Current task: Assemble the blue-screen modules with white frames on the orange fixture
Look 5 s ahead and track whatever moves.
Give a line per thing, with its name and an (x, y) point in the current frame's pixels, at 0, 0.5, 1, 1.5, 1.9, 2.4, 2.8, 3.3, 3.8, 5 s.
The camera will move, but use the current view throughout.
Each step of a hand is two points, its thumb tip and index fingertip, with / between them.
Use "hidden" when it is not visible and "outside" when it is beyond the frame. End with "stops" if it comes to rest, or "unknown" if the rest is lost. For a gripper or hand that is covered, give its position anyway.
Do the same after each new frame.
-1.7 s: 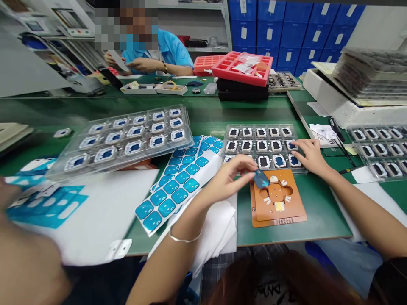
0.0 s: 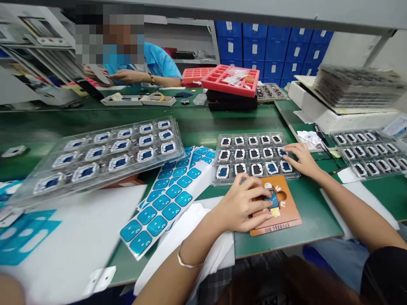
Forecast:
blue screen piece: (272, 199) (275, 202) (274, 203) (273, 204) (274, 204) (270, 199) (270, 200) (295, 188) (301, 174) (282, 158)
white module frame: (277, 138) (277, 138) (277, 138) (277, 155) (277, 187) (270, 199) (271, 199) (295, 188) (301, 174) (284, 157)
left hand: (272, 213)/(274, 207) (275, 221)/(277, 205) unknown
right hand: (284, 157)/(282, 152) (275, 144)/(276, 143) unknown

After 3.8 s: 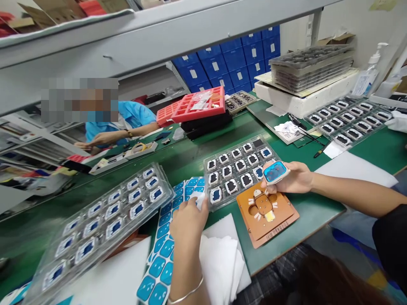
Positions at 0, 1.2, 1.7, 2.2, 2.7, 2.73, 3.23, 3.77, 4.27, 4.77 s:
blue screen piece: (275, 172) (264, 158) (263, 161) (263, 163) (260, 166) (260, 165) (259, 166) (259, 165) (262, 153) (259, 142)
white module frame: (275, 172) (265, 157) (264, 160) (264, 163) (261, 165) (261, 165) (260, 166) (260, 165) (263, 153) (259, 142)
blue screen piece: hidden hidden hidden hidden (210, 198) (223, 192) (258, 201) (262, 204) stops
left hand: (204, 197)/(196, 199) (194, 202)/(186, 198) (187, 202)/(190, 194) (189, 197)/(188, 199) (199, 189)/(208, 188) (208, 191)/(216, 191) (258, 203)/(256, 200) (265, 214)/(267, 208) (269, 232)/(267, 210) (269, 237)/(268, 212)
right hand: (285, 169)/(265, 172) (264, 165)/(265, 152) (264, 169)/(264, 155) (264, 171)/(264, 158) (262, 173)/(261, 159) (262, 173)/(261, 160) (260, 175)/(259, 161) (261, 173)/(260, 160) (263, 160)/(259, 148) (256, 144)/(254, 144)

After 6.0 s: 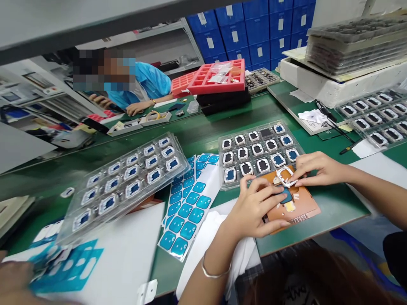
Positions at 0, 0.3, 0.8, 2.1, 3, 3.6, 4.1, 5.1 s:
blue screen piece: (286, 196) (285, 195) (287, 191) (288, 189) (300, 175) (299, 179) stops
white module frame: (286, 176) (285, 177) (287, 191) (285, 190) (299, 175) (299, 178) stops
left hand: (291, 227)/(289, 198) (291, 226)/(287, 198) (287, 208)/(279, 195) (288, 210)/(282, 181) (220, 180)/(218, 180) (201, 189)/(202, 179) (206, 185)/(203, 179) (202, 182)/(197, 176)
right hand: (297, 185)/(291, 184) (297, 183)/(287, 175) (296, 198)/(287, 189) (291, 201)/(282, 184) (309, 182)/(288, 170) (309, 184)/(289, 171) (308, 187)/(287, 173) (309, 188)/(287, 174)

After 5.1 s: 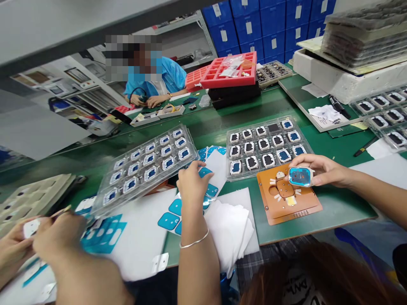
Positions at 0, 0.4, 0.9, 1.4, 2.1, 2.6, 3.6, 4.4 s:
blue screen piece: (300, 176) (300, 176) (300, 173) (296, 153) (272, 128) stops
white module frame: (301, 176) (300, 176) (301, 173) (296, 153) (272, 128) stops
blue screen piece: (204, 172) (204, 173) (224, 174) (286, 190) (285, 191) (286, 191) (286, 190) (285, 187)
white module frame: (278, 141) (278, 141) (278, 141) (278, 141) (278, 141) (278, 138) (291, 177) (285, 186)
left hand: (209, 173)/(205, 166) (209, 172)/(206, 170) (233, 164)/(235, 166) (289, 209)/(289, 194) (287, 211)/(290, 194) (287, 207)/(289, 194) (284, 201)/(286, 196) (288, 202)/(278, 180)
right hand: (311, 184)/(290, 169) (310, 184)/(290, 169) (311, 179)/(291, 167) (299, 159)/(291, 146) (276, 134)/(273, 133) (273, 140)/(272, 136) (300, 186)/(294, 180) (291, 195)/(287, 188)

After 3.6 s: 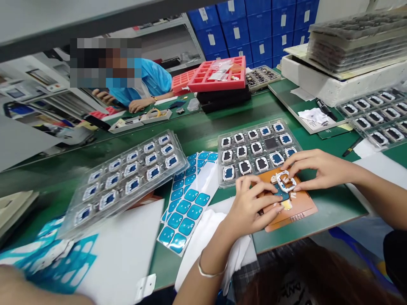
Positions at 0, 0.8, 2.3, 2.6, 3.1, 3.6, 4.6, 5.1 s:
blue screen piece: (282, 194) (280, 191) (272, 142) stops
white module frame: (286, 180) (280, 190) (272, 142) stops
blue screen piece: hidden hidden hidden hidden hidden hidden (201, 191) (278, 194)
left hand: (281, 206)/(282, 200) (284, 206)/(273, 184) (285, 219)/(287, 196) (291, 232)/(296, 196) (291, 232)/(293, 200) (292, 233)/(294, 198) (291, 232)/(294, 195) (274, 210)/(277, 202)
right hand: (295, 189)/(289, 183) (287, 199)/(283, 192) (272, 145)/(267, 143) (234, 171)/(229, 170) (211, 206)/(198, 200) (208, 193)/(196, 191) (208, 190)/(204, 187) (292, 196)/(286, 206)

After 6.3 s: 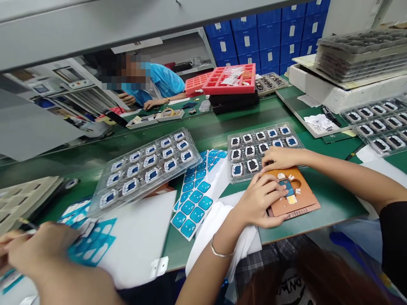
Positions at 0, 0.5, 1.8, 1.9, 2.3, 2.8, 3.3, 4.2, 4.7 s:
blue screen piece: (287, 187) (280, 187) (279, 185) (279, 185) (279, 185) (283, 163) (268, 160) (265, 160) hidden
white module frame: (268, 163) (272, 151) (279, 184) (279, 184) (279, 185) (284, 164) (268, 160) (265, 160) hidden
blue screen piece: hidden hidden hidden hidden hidden hidden hidden (199, 191) (244, 172)
left hand: (287, 217)/(290, 196) (285, 216)/(284, 194) (284, 200)/(275, 178) (283, 198)/(275, 178) (282, 196)/(274, 181) (272, 187)/(276, 178) (284, 202)/(286, 191) (282, 200)/(283, 201) (281, 200)/(283, 195)
right hand: (262, 171)/(267, 172) (271, 157)/(272, 155) (286, 194)/(279, 183) (286, 193)/(280, 184) (285, 193)/(280, 185) (285, 173)/(283, 157) (263, 160)/(262, 156) (212, 205)/(204, 199) (246, 166)/(246, 172)

